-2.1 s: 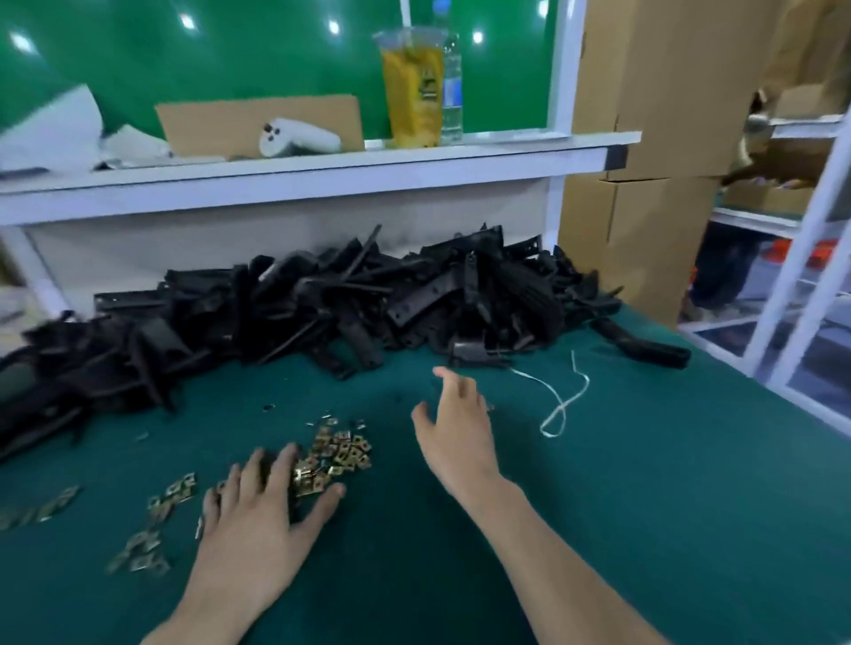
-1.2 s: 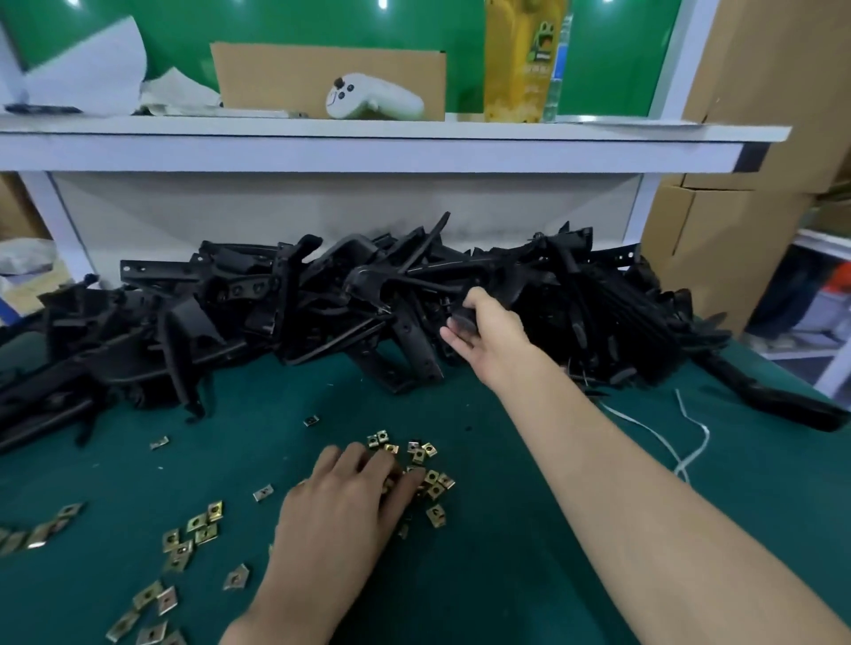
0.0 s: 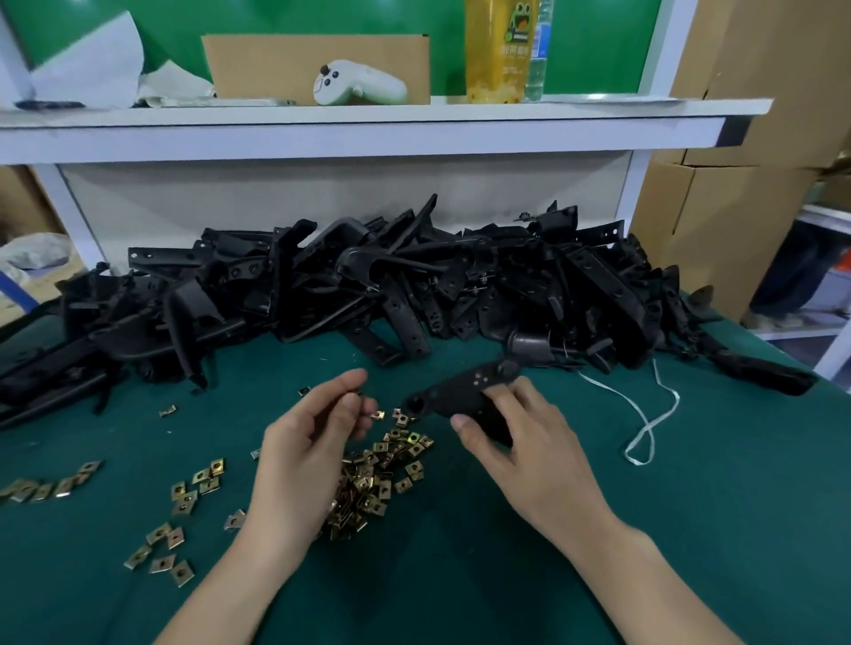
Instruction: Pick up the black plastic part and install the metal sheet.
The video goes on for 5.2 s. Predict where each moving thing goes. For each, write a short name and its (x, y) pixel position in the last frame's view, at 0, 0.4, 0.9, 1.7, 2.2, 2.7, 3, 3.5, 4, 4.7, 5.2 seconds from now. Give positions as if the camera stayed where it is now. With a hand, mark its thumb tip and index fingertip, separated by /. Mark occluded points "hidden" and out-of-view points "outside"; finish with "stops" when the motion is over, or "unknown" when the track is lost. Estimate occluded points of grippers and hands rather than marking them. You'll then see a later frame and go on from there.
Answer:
black plastic bracket: (476, 396) (454, 424) (447, 430) (460, 422) (464, 429) (457, 432) (454, 435) (447, 439) (438, 441) stops
small brass metal clip: (359, 392) (351, 391) (337, 392) (351, 395) (358, 403) (373, 393) (339, 398) (383, 415) (395, 420) (402, 418) (403, 418)
left hand: (351, 401)/(365, 375) (344, 389)/(367, 380) (336, 387)/(345, 389) (342, 393)/(372, 378) (364, 407)/(384, 381) (363, 394)/(383, 394) (341, 383)/(351, 400) (372, 411)/(394, 402) (385, 414)/(404, 411) (389, 410)/(407, 403) (393, 412)/(401, 408)
right hand: (461, 418)/(470, 390) (436, 469)/(453, 415) (436, 466)/(445, 427) (448, 447)/(461, 395) (452, 449)/(460, 399) (445, 455)/(454, 401) (442, 458)/(450, 405) (438, 464)/(438, 411) (435, 471)/(433, 422) stops

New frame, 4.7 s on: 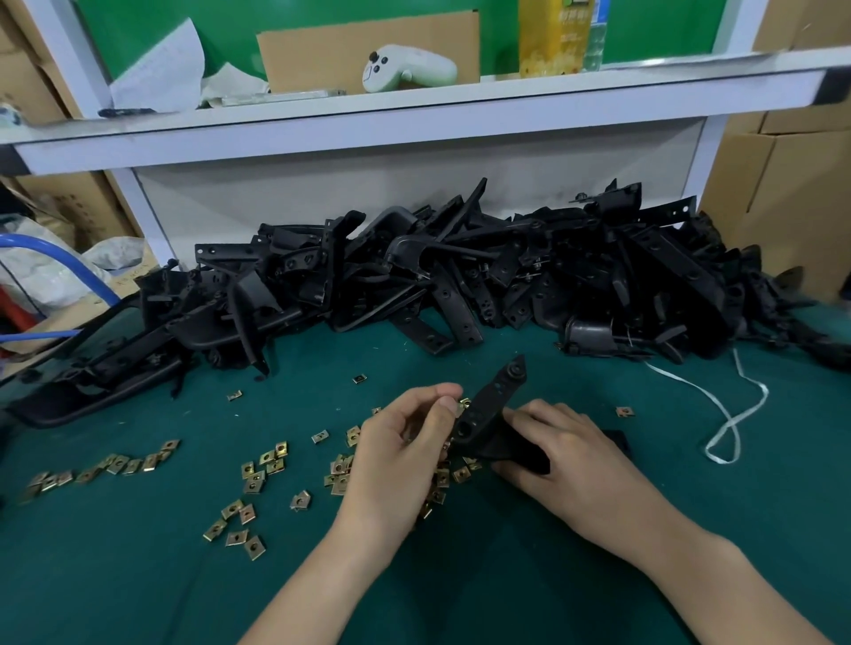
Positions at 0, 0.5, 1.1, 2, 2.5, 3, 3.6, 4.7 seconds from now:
black plastic bracket: (500, 431) (499, 434) (498, 434) (501, 429) (502, 427) (518, 429) (533, 434) (530, 436)
small brass metal clip: (461, 404) (462, 405) (457, 401) (463, 403) (469, 407) (486, 422) (509, 423) (503, 438)
left hand: (448, 397)/(468, 390) (453, 399)/(461, 395) (449, 401)/(457, 398) (483, 426)/(470, 393) (485, 425)/(469, 394) (500, 437)/(484, 424) (460, 460)/(451, 448) (432, 400)/(439, 373)
right hand: (490, 464)/(487, 411) (491, 466)/(484, 412) (489, 464)/(483, 407) (488, 459)/(486, 400) (488, 461)/(487, 406) (493, 455)/(496, 427) (533, 399)/(563, 454) (524, 412)/(548, 457)

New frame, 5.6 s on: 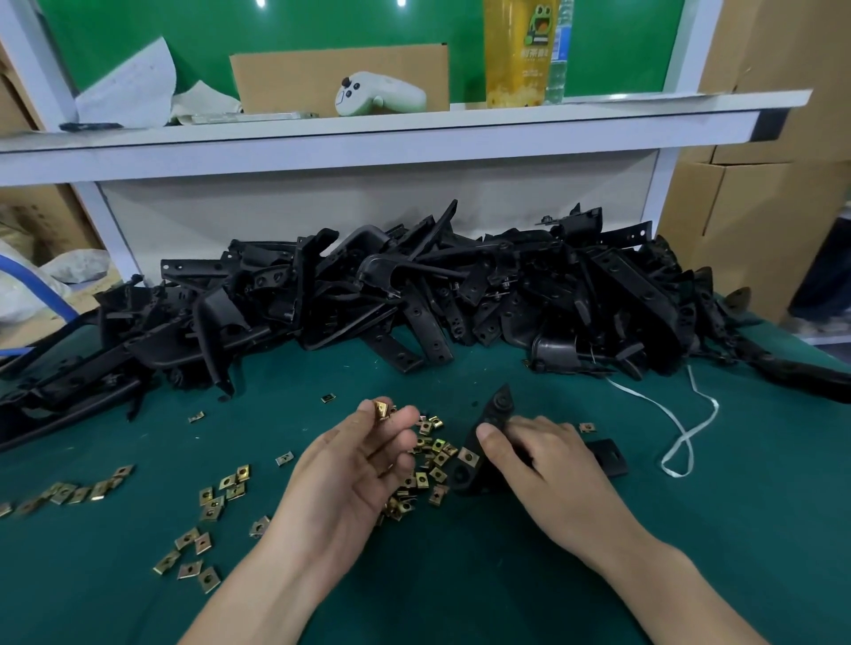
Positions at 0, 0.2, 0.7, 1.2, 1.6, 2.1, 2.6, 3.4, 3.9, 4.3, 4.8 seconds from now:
black plastic bracket: (495, 455) (496, 455) (495, 455) (481, 457) (471, 466) (472, 464) (470, 459) (462, 450) (464, 458) (542, 494) hidden
small brass metal clip: (468, 457) (468, 458) (467, 459) (450, 477) (441, 487) (439, 487) (435, 480) (429, 471) (430, 475) (489, 500) hidden
small brass metal clip: (383, 410) (392, 407) (403, 411) (426, 423) (449, 434) (451, 437) (450, 429) (454, 432) (456, 437) (524, 462) hidden
left hand: (376, 404)/(395, 407) (381, 402)/(395, 404) (391, 415)/(399, 393) (418, 422)/(428, 405) (440, 434)/(454, 420) (441, 435)/(456, 421) (460, 452)/(451, 416) (469, 453)/(460, 425) (473, 458)/(452, 449) (551, 494)/(522, 461) outside
right hand: (486, 431)/(513, 475) (486, 432)/(516, 478) (486, 430)/(512, 476) (463, 453)/(464, 469) (452, 470)/(440, 457) (456, 471)/(447, 460) (461, 458)/(464, 464) (462, 457)/(464, 466) (475, 465)/(468, 472) (558, 455)/(540, 425) outside

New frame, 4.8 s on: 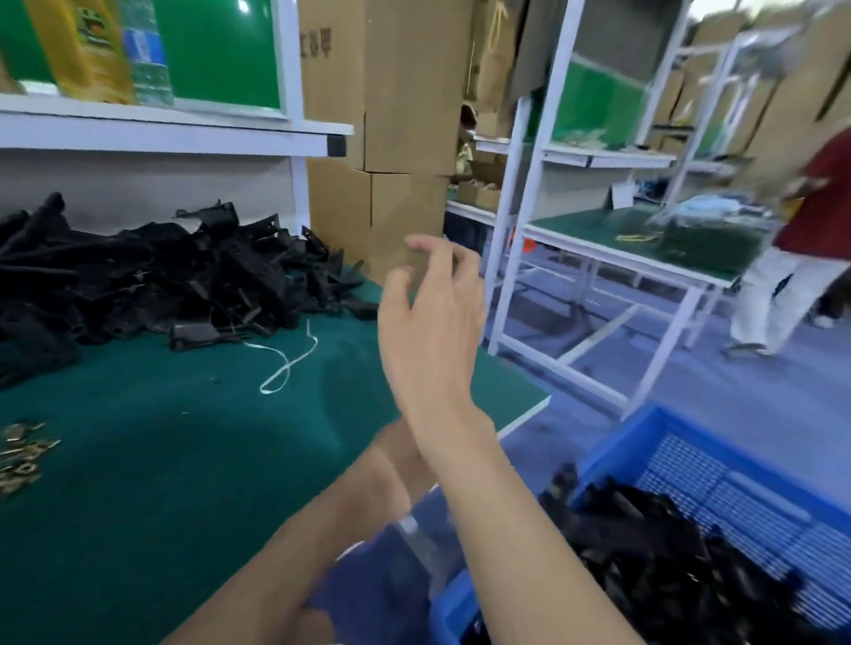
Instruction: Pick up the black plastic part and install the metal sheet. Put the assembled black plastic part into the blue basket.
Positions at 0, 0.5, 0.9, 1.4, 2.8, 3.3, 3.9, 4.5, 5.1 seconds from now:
black plastic bracket: (197, 335) (197, 335) (197, 335) (199, 335) (125, 356) (166, 401) (169, 401) (156, 351) (147, 425)
left hand: (403, 426)/(428, 447) (32, 495)/outside (19, 457)/outside outside outside outside outside outside outside
right hand: (407, 270)/(405, 241) (151, 407)/(171, 369) (52, 431)/(35, 393) (153, 354)/(163, 315) (107, 344)/(111, 340) (109, 319)/(87, 349) (115, 320)/(53, 340) (108, 291)/(75, 286) outside

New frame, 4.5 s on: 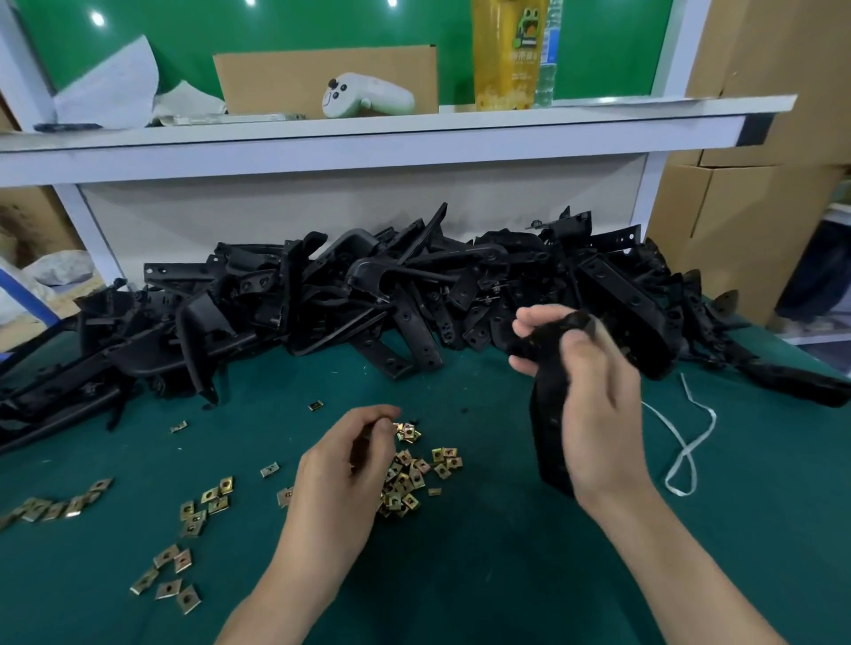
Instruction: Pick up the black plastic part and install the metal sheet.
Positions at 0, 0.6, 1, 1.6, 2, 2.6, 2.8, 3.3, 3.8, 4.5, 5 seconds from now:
black plastic bracket: (553, 396) (516, 471) (517, 470) (514, 469) (509, 468) stops
small brass metal clip: (394, 424) (420, 442) (397, 426) (407, 424) (391, 408) (375, 416) (382, 409) (371, 423) (376, 411) (447, 456) (451, 456)
left hand: (386, 423)/(404, 422) (415, 442)/(429, 434) (389, 426)/(405, 415) (403, 430)/(414, 414) (383, 411)/(414, 419) (379, 417)/(399, 415) (378, 412)/(396, 411) (372, 424)/(382, 408) (374, 419)/(389, 403) (433, 451)/(448, 465) (440, 456)/(452, 470)
right hand: (566, 334)/(522, 318) (417, 456)/(414, 430) (418, 461)/(420, 433) (455, 432)/(470, 354) (491, 404)/(497, 359) (498, 402)/(486, 372) (497, 401)/(485, 372) (499, 409)/(481, 386) (495, 408)/(475, 386) (481, 414)/(466, 394) (473, 417)/(453, 405)

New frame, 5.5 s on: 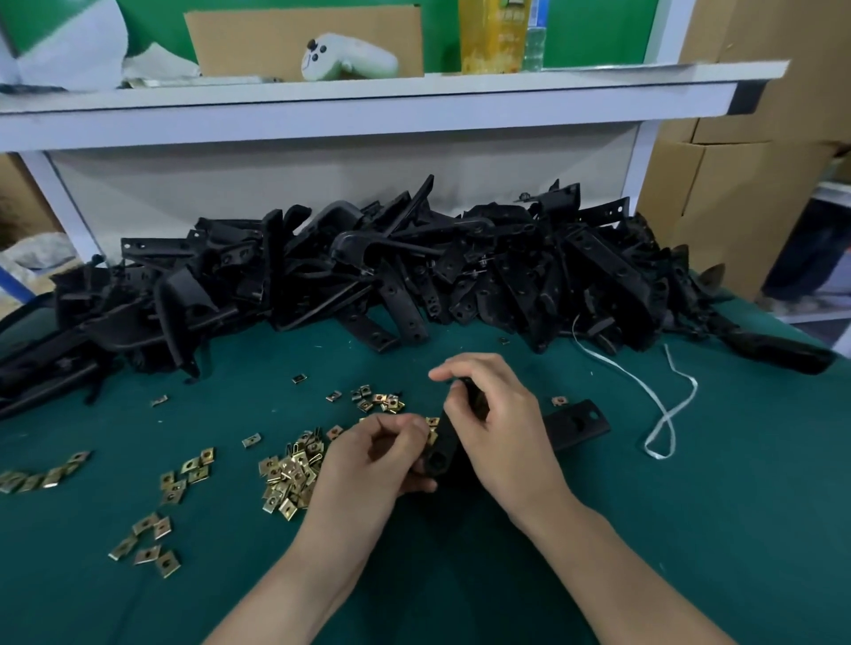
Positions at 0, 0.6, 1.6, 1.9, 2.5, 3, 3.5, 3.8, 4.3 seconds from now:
black plastic bracket: (487, 439) (488, 436) (493, 431) (498, 434) (495, 437) (509, 432) (509, 433) (497, 433) (483, 437)
small brass metal clip: (432, 424) (435, 426) (441, 432) (448, 416) (451, 426) (465, 422) (465, 425) (459, 441) (452, 450)
small brass metal clip: hidden hidden hidden hidden hidden hidden hidden (372, 393) (402, 398)
left hand: (420, 420)/(432, 434) (426, 416)/(434, 427) (427, 414)/(436, 427) (471, 443)/(453, 417) (466, 452)/(451, 439) (402, 447)/(380, 405) (371, 423)/(363, 432) (365, 390)/(380, 398) (389, 402)/(410, 388)
right hand: (452, 386)/(433, 376) (457, 386)/(424, 373) (459, 371)/(432, 350) (476, 366)/(455, 344) (467, 370)/(441, 354) (482, 363)/(457, 349) (478, 365)/(453, 351) (469, 367)/(442, 351) (462, 381)/(428, 360)

